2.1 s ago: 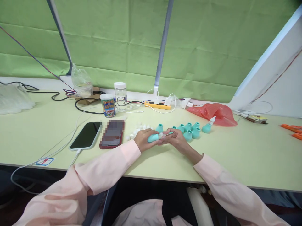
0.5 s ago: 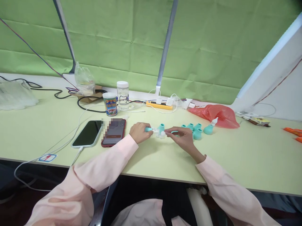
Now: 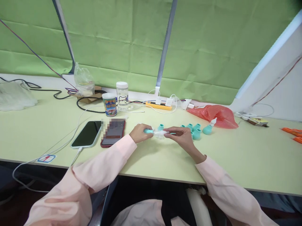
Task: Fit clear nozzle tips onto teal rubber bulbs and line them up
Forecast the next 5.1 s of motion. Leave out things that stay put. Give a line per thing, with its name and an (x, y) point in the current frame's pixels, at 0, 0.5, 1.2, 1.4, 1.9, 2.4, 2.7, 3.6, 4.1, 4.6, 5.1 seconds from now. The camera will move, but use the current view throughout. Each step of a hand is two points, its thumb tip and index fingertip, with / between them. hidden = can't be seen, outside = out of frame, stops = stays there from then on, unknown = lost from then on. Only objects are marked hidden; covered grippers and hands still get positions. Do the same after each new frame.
teal rubber bulb: (148, 132) (150, 133) (152, 132) (152, 133) (152, 134) (151, 134) (151, 135) (152, 135) (150, 138) (152, 141) (153, 139)
clear nozzle tip: (159, 132) (162, 133) (163, 130) (163, 131) (163, 132) (163, 134) (163, 132) (163, 134) (161, 136) (162, 139) (163, 137)
left hand: (151, 135)/(153, 134) (159, 137)/(157, 135) (161, 135)/(159, 134) (160, 137)/(158, 135) (160, 137)/(159, 134) (161, 138)/(158, 140) (161, 135)/(159, 139) (161, 139)/(158, 140) (160, 141)/(159, 135) (162, 144)/(161, 138) (163, 142)/(162, 137)
right hand: (167, 136)/(165, 130) (168, 135)/(168, 131) (170, 130)/(170, 129) (169, 133)/(168, 131) (170, 131)/(170, 130) (170, 135)/(170, 133) (170, 133)/(171, 132) (169, 135)/(170, 133) (166, 140)/(164, 135) (167, 143)/(164, 139) (166, 140)/(164, 137)

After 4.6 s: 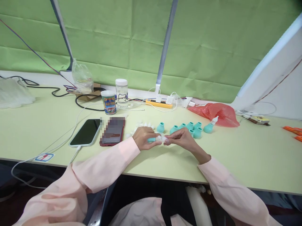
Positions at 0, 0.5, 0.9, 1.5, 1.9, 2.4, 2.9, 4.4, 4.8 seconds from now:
teal rubber bulb: (151, 140) (152, 138) (170, 123) (173, 124) stops
clear nozzle tip: (162, 139) (163, 136) (184, 116) (179, 117) stops
clear nozzle tip: hidden hidden hidden (158, 136) (158, 136) (155, 142) (157, 136) stops
left hand: (162, 143)/(161, 138) (163, 142)/(162, 137) (156, 131)/(157, 121) (148, 137)/(149, 132) (149, 136)/(150, 135) (149, 136)/(153, 134) (155, 135)/(155, 132) (158, 137)/(160, 133) (158, 137)/(159, 133)
right hand: (167, 143)/(164, 138) (166, 140)/(164, 136) (186, 115)/(185, 114) (178, 115)/(182, 110) (160, 138)/(158, 135) (158, 144)/(156, 141) (158, 139)/(156, 135) stops

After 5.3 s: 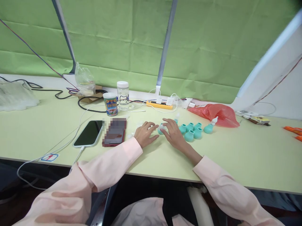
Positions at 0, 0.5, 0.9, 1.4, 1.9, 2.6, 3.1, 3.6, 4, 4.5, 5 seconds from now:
teal rubber bulb: (160, 129) (162, 130) (151, 128) (152, 130) (153, 134) (153, 134) (142, 120) (140, 119) (144, 123) (149, 130) (149, 132)
clear nozzle tip: (162, 127) (159, 133) (164, 127) (164, 130) (162, 134) (160, 133) (150, 116) (148, 115) (152, 121) (159, 130) (160, 133)
left hand: (158, 135)/(159, 127) (154, 137)/(156, 125) (154, 132)/(157, 126) (159, 136)/(159, 131) (160, 139)/(159, 133) (159, 137)/(158, 131) (149, 120)/(148, 115) (148, 118)/(146, 115) (151, 125)/(150, 121) (156, 134)/(156, 127) (159, 137)/(158, 129)
right hand: (162, 131)/(161, 127) (159, 136)/(159, 133) (165, 130)/(163, 127) (165, 133)/(163, 131) (163, 135)/(164, 139) (162, 132)/(160, 136) (151, 136)/(148, 127) (147, 125)/(146, 120) (156, 124)/(154, 123) (166, 130)/(162, 129) (164, 137)/(162, 133)

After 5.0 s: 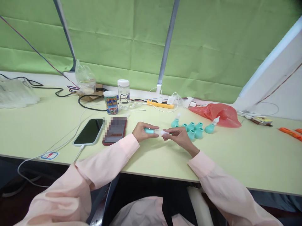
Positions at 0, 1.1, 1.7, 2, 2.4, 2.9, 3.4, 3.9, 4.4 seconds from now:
teal rubber bulb: (150, 131) (150, 129) (168, 126) (165, 124) stops
clear nozzle tip: (160, 132) (161, 130) (172, 119) (168, 117) stops
left hand: (159, 136)/(159, 128) (160, 132)/(160, 126) (147, 125)/(149, 122) (142, 125)/(146, 125) (148, 131)/(148, 130) (148, 131)/(151, 128) (148, 132)/(150, 128) (156, 128)/(157, 124) (157, 128)/(156, 123)
right hand: (165, 136)/(163, 132) (166, 131)/(163, 129) (172, 117)/(170, 116) (171, 114)/(169, 115) (169, 116)/(171, 111) (151, 137)/(149, 138) (155, 135)/(154, 136) (157, 131)/(156, 130) (158, 131)/(157, 131)

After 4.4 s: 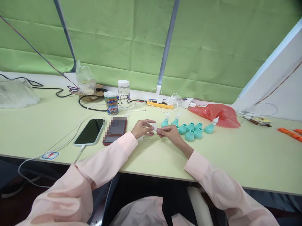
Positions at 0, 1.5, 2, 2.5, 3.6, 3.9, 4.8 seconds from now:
teal rubber bulb: (174, 132) (174, 132) (174, 132) (166, 134) stops
left hand: (157, 129)/(156, 123) (157, 128)/(159, 125) (155, 124)/(156, 123) (154, 128)/(153, 124) (158, 131)/(157, 130) (159, 134)/(159, 131) (154, 123)/(157, 122)
right hand: (158, 132)/(157, 131) (161, 128)/(158, 127) (172, 125)/(175, 119) (167, 135)/(167, 131) (165, 134)/(162, 130) (162, 137)/(160, 135) (159, 136)/(160, 135)

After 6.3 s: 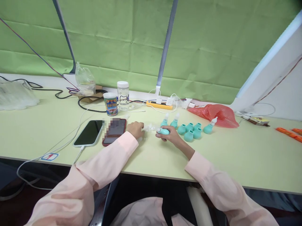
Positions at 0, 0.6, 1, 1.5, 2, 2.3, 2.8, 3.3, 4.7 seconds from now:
teal rubber bulb: (164, 132) (164, 132) (164, 132) (166, 136) (168, 138) (166, 134) (167, 134) (166, 138) (167, 131)
clear nozzle tip: (159, 131) (155, 127) (156, 127) (157, 130) (157, 131) (157, 131) (158, 131) (157, 131) (172, 122)
left hand: (144, 131)/(142, 129) (152, 123)/(152, 122) (153, 125)/(153, 123) (153, 127)/(154, 126) (155, 128)/(156, 128) (155, 130)/(155, 130) (155, 129)/(156, 129) (155, 128)/(154, 130) (149, 130)/(152, 125)
right hand: (157, 136)/(160, 135) (157, 134)/(162, 136) (158, 133)/(162, 135) (158, 138)/(163, 140) (161, 138)/(163, 141) (161, 138)/(166, 140) (160, 137)/(165, 139) (158, 138)/(162, 141) (168, 127)/(170, 127)

